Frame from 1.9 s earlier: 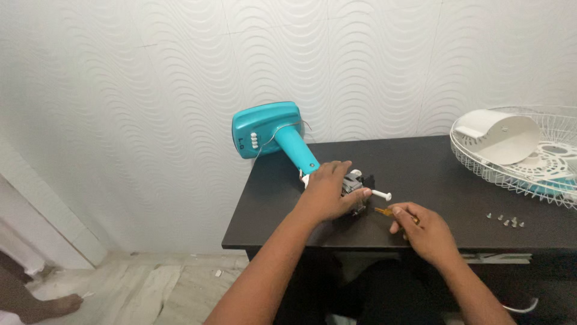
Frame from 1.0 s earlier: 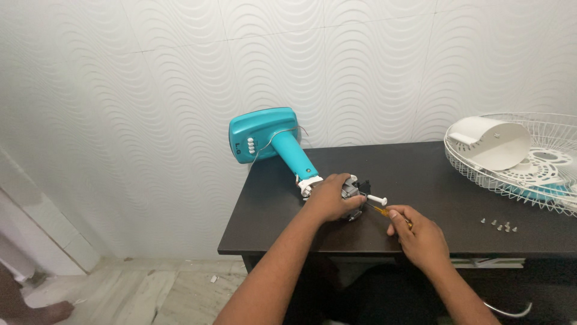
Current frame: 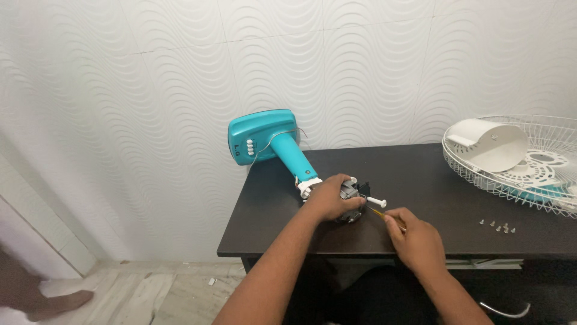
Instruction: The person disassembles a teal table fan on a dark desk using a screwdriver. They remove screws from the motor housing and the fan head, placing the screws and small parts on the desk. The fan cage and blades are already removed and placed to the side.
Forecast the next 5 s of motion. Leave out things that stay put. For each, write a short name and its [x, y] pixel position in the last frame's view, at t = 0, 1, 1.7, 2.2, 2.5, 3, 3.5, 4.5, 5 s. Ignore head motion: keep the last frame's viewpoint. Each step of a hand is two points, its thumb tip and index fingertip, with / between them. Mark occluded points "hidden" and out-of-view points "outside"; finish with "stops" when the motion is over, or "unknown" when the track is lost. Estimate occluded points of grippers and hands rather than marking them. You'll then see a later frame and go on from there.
left hand: [365, 204]/[348, 179] [365, 203]/[362, 184] stops
right hand: [388, 219]/[390, 217] [384, 218]/[387, 211] [387, 217]/[390, 218] [384, 217]/[388, 211] [385, 219]/[387, 213] [385, 218]/[391, 211] [386, 215]/[394, 214] [389, 216]/[390, 218] [391, 203]/[390, 218]

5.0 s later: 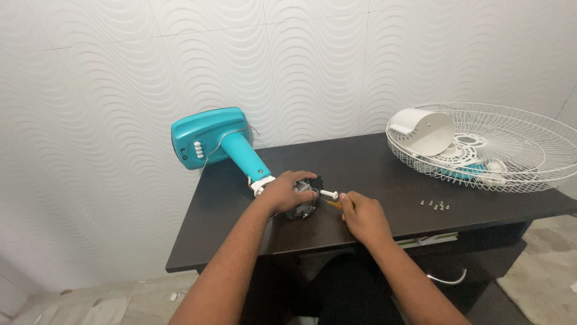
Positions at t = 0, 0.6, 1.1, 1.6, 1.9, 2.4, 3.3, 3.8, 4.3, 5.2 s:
yellow-handled screwdriver: [338, 206] [341, 210] [351, 204] [363, 214] [371, 220] [371, 220] [371, 220] [371, 220] [357, 215] [334, 206]
left hand: [317, 197]/[315, 176] [317, 199]/[315, 179] [316, 199]/[303, 173] [314, 201]/[311, 178] [318, 202]/[310, 179] [316, 203]/[312, 180] [317, 204]/[309, 176] [314, 200]/[315, 176] [319, 199]/[318, 173] [314, 189]/[312, 179]
right hand: [340, 195]/[342, 209] [336, 214]/[339, 204] [348, 211]/[354, 183] [318, 202]/[318, 175] [317, 204]/[319, 176] [317, 205]/[320, 176] [316, 202]/[323, 176] [321, 205]/[323, 174] [338, 187]/[336, 178] [334, 207]/[337, 214]

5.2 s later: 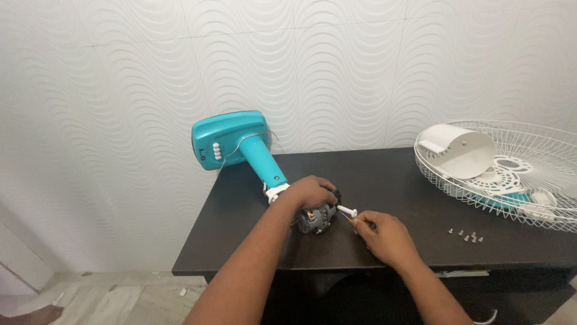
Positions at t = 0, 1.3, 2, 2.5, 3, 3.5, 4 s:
yellow-handled screwdriver: [355, 222] [366, 226] [365, 226] [358, 225] [361, 222] [354, 221] [361, 223]
left hand: [335, 202]/[334, 190] [335, 203]/[334, 193] [335, 202]/[334, 194] [334, 205]/[333, 195] [338, 182]/[330, 188] [331, 188]/[329, 188] [331, 188]/[329, 188]
right hand: [355, 223]/[358, 231] [351, 222]/[359, 222] [351, 221]/[358, 221] [349, 225]/[358, 218] [353, 220]/[360, 212] [356, 213]/[358, 226] [352, 217]/[357, 220]

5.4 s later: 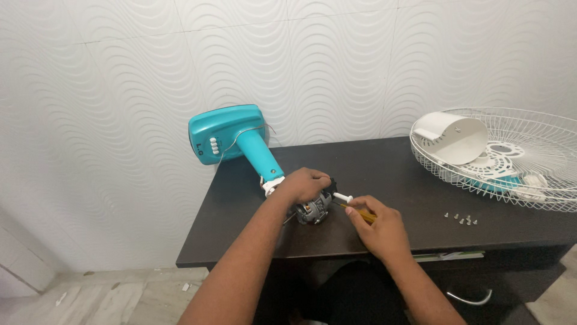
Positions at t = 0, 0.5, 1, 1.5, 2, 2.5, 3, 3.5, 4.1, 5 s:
yellow-handled screwdriver: [361, 213] [355, 211] [355, 218] [356, 218] [358, 217] [362, 218] [365, 205] [351, 203] [346, 198] [319, 210]
left hand: [327, 181]/[327, 180] [326, 179]/[324, 180] [326, 187]/[314, 175] [324, 196]/[320, 197] [325, 194]/[319, 193] [324, 196]/[318, 195] [320, 192]/[322, 188] [326, 205]/[331, 193] [310, 212]/[311, 185] [277, 204]/[257, 176]
right hand: [348, 208]/[352, 204] [354, 207]/[356, 218] [346, 212]/[351, 214] [347, 216]/[352, 217] [348, 214]/[352, 216] [355, 214]/[357, 217] [354, 203]/[349, 195] [332, 221]/[338, 197] [325, 219]/[333, 203] [313, 219]/[316, 205]

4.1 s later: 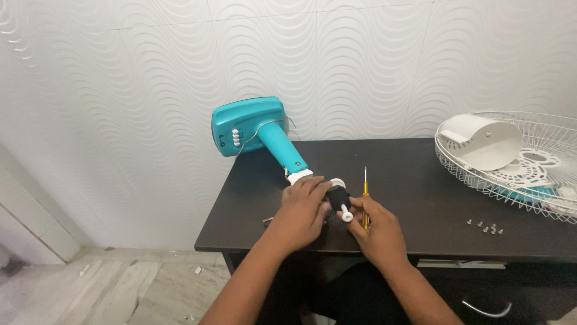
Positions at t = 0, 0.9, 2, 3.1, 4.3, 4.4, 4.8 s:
teal table fan body with motor: [282, 148] [279, 148] [280, 158] [280, 159] [290, 155] [290, 155] [293, 158]
yellow-handled screwdriver: [366, 196] [338, 206] [284, 225] [286, 225] [379, 203] [383, 206] [393, 216]
left hand: [329, 207]/[331, 180] [297, 196]/[278, 166] [255, 213]/[254, 173] [273, 216]/[270, 174] [348, 209]/[328, 173] [354, 213]/[339, 178] [371, 222]/[363, 189]
right hand: [343, 215]/[352, 200] [333, 214]/[335, 200] [282, 235]/[274, 205] [291, 232]/[279, 212] [362, 216]/[359, 210] [361, 218]/[363, 218] [374, 219]/[375, 218]

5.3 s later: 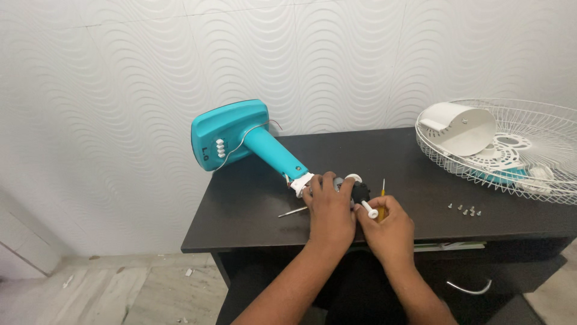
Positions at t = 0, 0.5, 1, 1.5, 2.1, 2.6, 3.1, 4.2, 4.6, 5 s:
yellow-handled screwdriver: [382, 200] [385, 198] [385, 192] [389, 197] [388, 197] [386, 194] [387, 195] [478, 194] [504, 190] [494, 189]
left hand: [355, 209]/[352, 180] [352, 211]/[356, 180] [348, 225]/[361, 185] [344, 232]/[362, 184] [344, 232]/[362, 183] [346, 231]/[361, 182] [346, 232]/[361, 183] [355, 217]/[361, 179] stops
right hand: [357, 205]/[368, 206] [361, 209]/[371, 203] [359, 210]/[375, 204] [359, 214]/[374, 207] [361, 211]/[373, 206] [359, 213]/[373, 206] [364, 214]/[374, 208] [460, 214]/[460, 207] [491, 207]/[493, 200] [490, 207]/[488, 200]

